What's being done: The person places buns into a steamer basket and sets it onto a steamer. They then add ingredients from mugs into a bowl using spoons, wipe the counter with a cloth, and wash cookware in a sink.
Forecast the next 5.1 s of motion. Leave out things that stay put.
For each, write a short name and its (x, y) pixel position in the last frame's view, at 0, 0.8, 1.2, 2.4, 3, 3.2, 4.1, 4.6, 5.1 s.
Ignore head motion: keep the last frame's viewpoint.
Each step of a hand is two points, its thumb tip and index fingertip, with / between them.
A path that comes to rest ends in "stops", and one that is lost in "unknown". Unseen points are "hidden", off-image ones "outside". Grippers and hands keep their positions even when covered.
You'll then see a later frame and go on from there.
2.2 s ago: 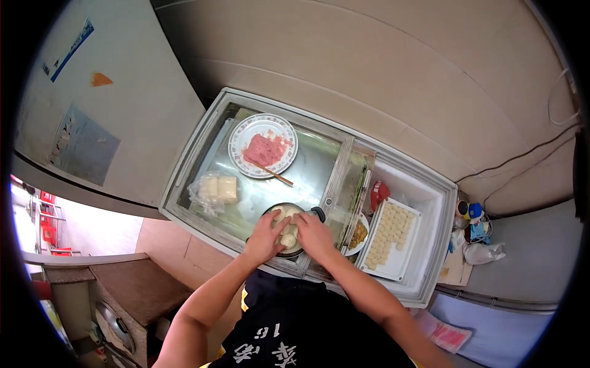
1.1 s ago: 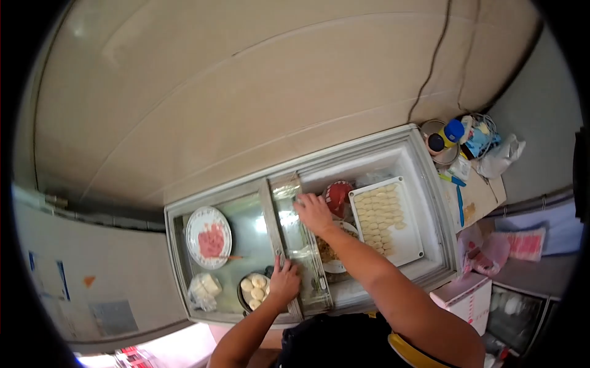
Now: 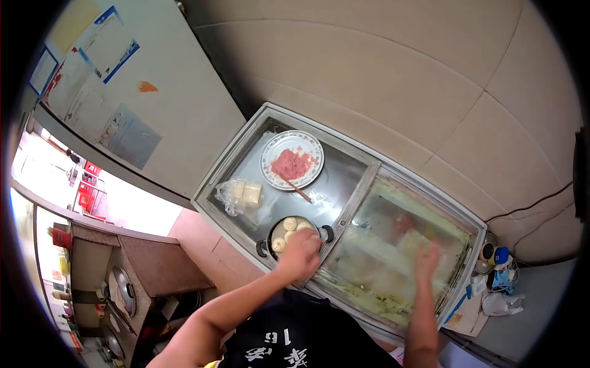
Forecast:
metal steamer basket with black handles: (294, 239) (211, 259) (139, 247) (98, 188) (86, 199) (85, 211) (78, 266) (74, 285) (76, 290)
white bun: (278, 245) (194, 265) (134, 255) (96, 193) (85, 200) (86, 212) (80, 263) (75, 283) hidden
left hand: (311, 255)/(315, 245) (191, 268)/(195, 268) (137, 258)/(137, 263) (99, 203)/(100, 202) (89, 203)/(91, 204) (88, 211)/(88, 213) (78, 256)/(79, 258) (74, 277)/(75, 279) (77, 289)/(79, 290)
right hand: (420, 248)/(429, 239) (239, 244)/(242, 239) (142, 233)/(150, 225) (97, 176)/(99, 174) (82, 196)/(84, 197) (82, 206)/(83, 207) (72, 278)/(72, 280) (68, 290)/(69, 293) (73, 289)/(73, 292)

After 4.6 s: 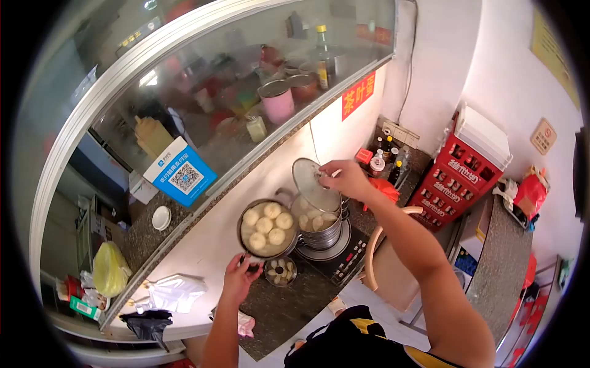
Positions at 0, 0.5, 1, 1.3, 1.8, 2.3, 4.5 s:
metal steamer basket with black handles: (267, 229) (312, 207) (315, 207) (316, 207) (316, 207) (316, 207) hidden
glass steamer lid: (316, 184) (312, 201) (314, 202) (315, 202) (315, 202) (315, 202) hidden
left hand: (246, 259)/(249, 255) (283, 221)/(290, 219) (285, 224)/(287, 216) (282, 222)/(280, 217) (278, 228)/(273, 225) outside outside
right hand: (320, 181)/(321, 173) (311, 203)/(312, 194) (315, 203)/(313, 193) (340, 183)/(343, 183) (353, 182)/(352, 181) (295, 318)/(294, 312) (175, 335)/(179, 332)

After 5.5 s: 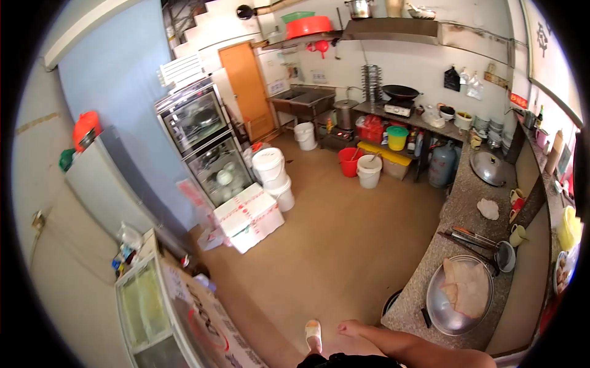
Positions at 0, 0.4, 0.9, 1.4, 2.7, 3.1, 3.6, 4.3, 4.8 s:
pale wiping cloth: (489, 209) (489, 209) (489, 209) (489, 209) (476, 196) stops
white bowl: hidden hidden (482, 117) (482, 117) (482, 117) (482, 117) (482, 119) (488, 148) (490, 204)
left hand: (281, 365)/(276, 363) (271, 265)/(265, 262) (329, 208)/(325, 206) (369, 180)/(368, 181) (464, 124)/(461, 127) (478, 119)/(476, 123) (478, 119)/(478, 120) (479, 146)/(481, 149) (483, 198)/(487, 203)
right hand: (337, 334)/(338, 331) (356, 287)/(359, 287) (372, 234)/(373, 236) (428, 191)/(431, 195) (471, 188)/(480, 195) (465, 183)/(469, 191) (460, 178)/(463, 185) (469, 190)/(477, 196) (468, 198)/(475, 203)

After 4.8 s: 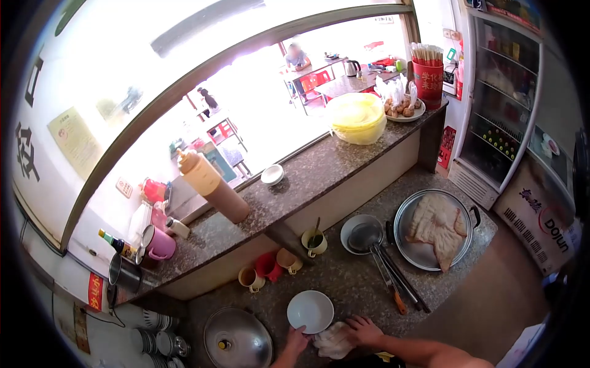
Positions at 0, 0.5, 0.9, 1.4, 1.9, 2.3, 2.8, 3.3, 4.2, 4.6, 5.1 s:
white bowl: (310, 312) (315, 311) (322, 319) stops
pale yellow mug of chopped scallions: (314, 243) (314, 243) (314, 243) (314, 243) (313, 242) (322, 280) (306, 309) (307, 308) (279, 317) (301, 310) (322, 251)
metal scallion spoon: (316, 228) (316, 228) (316, 228) (316, 228) (316, 228) (333, 272) (313, 304) (319, 311) (320, 313) (310, 302) (329, 249)
left hand: (305, 328)/(299, 319) (309, 325)/(306, 319) (314, 343)/(305, 332) (317, 348)/(314, 344) (290, 343)/(283, 339) (312, 313)/(308, 307) (301, 323)/(306, 326) (303, 323)/(305, 325) (279, 331)/(283, 333) (296, 324)/(300, 326) (298, 274)/(295, 276)
right hand: (349, 341)/(343, 328) (347, 341)/(339, 329) (346, 339)/(343, 329) (348, 319)/(346, 314) (322, 240)/(322, 231) (332, 281)/(335, 271) (322, 307)/(319, 304) (330, 309)/(327, 309) (340, 310)/(336, 311) (331, 298)/(327, 298) (331, 252)/(329, 243)

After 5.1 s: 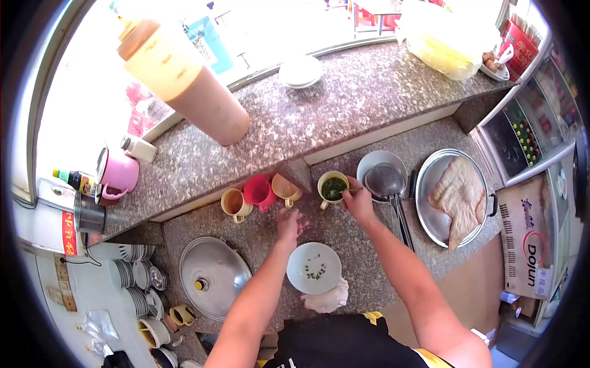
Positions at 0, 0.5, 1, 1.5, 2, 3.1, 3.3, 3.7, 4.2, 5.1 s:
pale yellow mug of chopped scallions: (333, 188) (323, 170) stops
metal scallion spoon: (346, 190) (330, 158) stops
beige mug of white seasoning: (287, 188) (287, 224) (290, 261) (280, 271) (277, 273) (285, 183) stops
pink plastic spoon: hidden (293, 207) (315, 261) (316, 265) (314, 269) hidden hidden (292, 175) stops
red plastic mug: (259, 191) (259, 191) (259, 191) (259, 191) (259, 191) (260, 195) (259, 200) (289, 250) (291, 268) (264, 217)
small metal spoon: hidden hidden hidden hidden hidden hidden hidden (297, 253) (318, 270) (263, 219)
left hand: (297, 211)/(292, 210) (283, 241)/(287, 245) (287, 276)/(290, 275) (278, 285)/(278, 283) (276, 287)/(275, 288) (263, 206)/(266, 211) (261, 217)/(263, 223) (283, 266)/(287, 268) (288, 285)/(288, 280) (264, 233)/(267, 235)
right hand: (344, 192)/(344, 179) (311, 222)/(311, 209) (319, 277)/(316, 272) (334, 273)/(328, 272) (327, 279)/(323, 277) (359, 267)/(361, 259) (344, 257)/(345, 250) (306, 255)/(305, 246) (341, 268)/(337, 264) (335, 262)/(336, 253)

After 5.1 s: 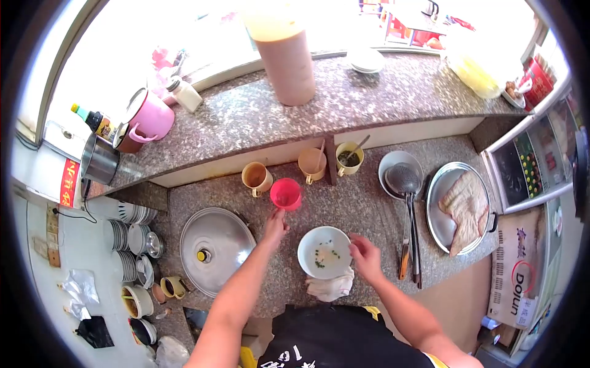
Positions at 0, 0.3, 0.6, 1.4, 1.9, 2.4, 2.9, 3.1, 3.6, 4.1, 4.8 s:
red plastic mug: (286, 194) (285, 169) stops
yellow mug of brown sauce: (256, 177) (256, 177) (256, 177) (289, 244) (302, 259) (301, 259) (294, 257) (292, 253) (262, 198) (257, 177) (257, 177)
metal sauce spoon: hidden (264, 169) (264, 169) (297, 234) (326, 249) (319, 252) (326, 251) (305, 246) (269, 197) (268, 182) (265, 162)
left hand: (283, 210)/(285, 212) (272, 192)/(273, 193) (257, 191)/(258, 195) (285, 261)/(286, 269) (295, 275)/(296, 282) (292, 275)/(294, 281) (287, 272)/(289, 278) (284, 268)/(284, 275) (261, 215)/(264, 220) (257, 192)/(260, 194) (197, 296)/(192, 298)
right hand: (351, 246)/(352, 238) (372, 257)/(372, 253) (369, 257)/(369, 253) (308, 243)/(305, 235) (362, 248)/(356, 249) (345, 256)/(341, 253) (358, 257)/(353, 254) (329, 249)/(325, 244) (368, 257)/(369, 250) (346, 280)/(353, 274) (358, 284)/(359, 277)

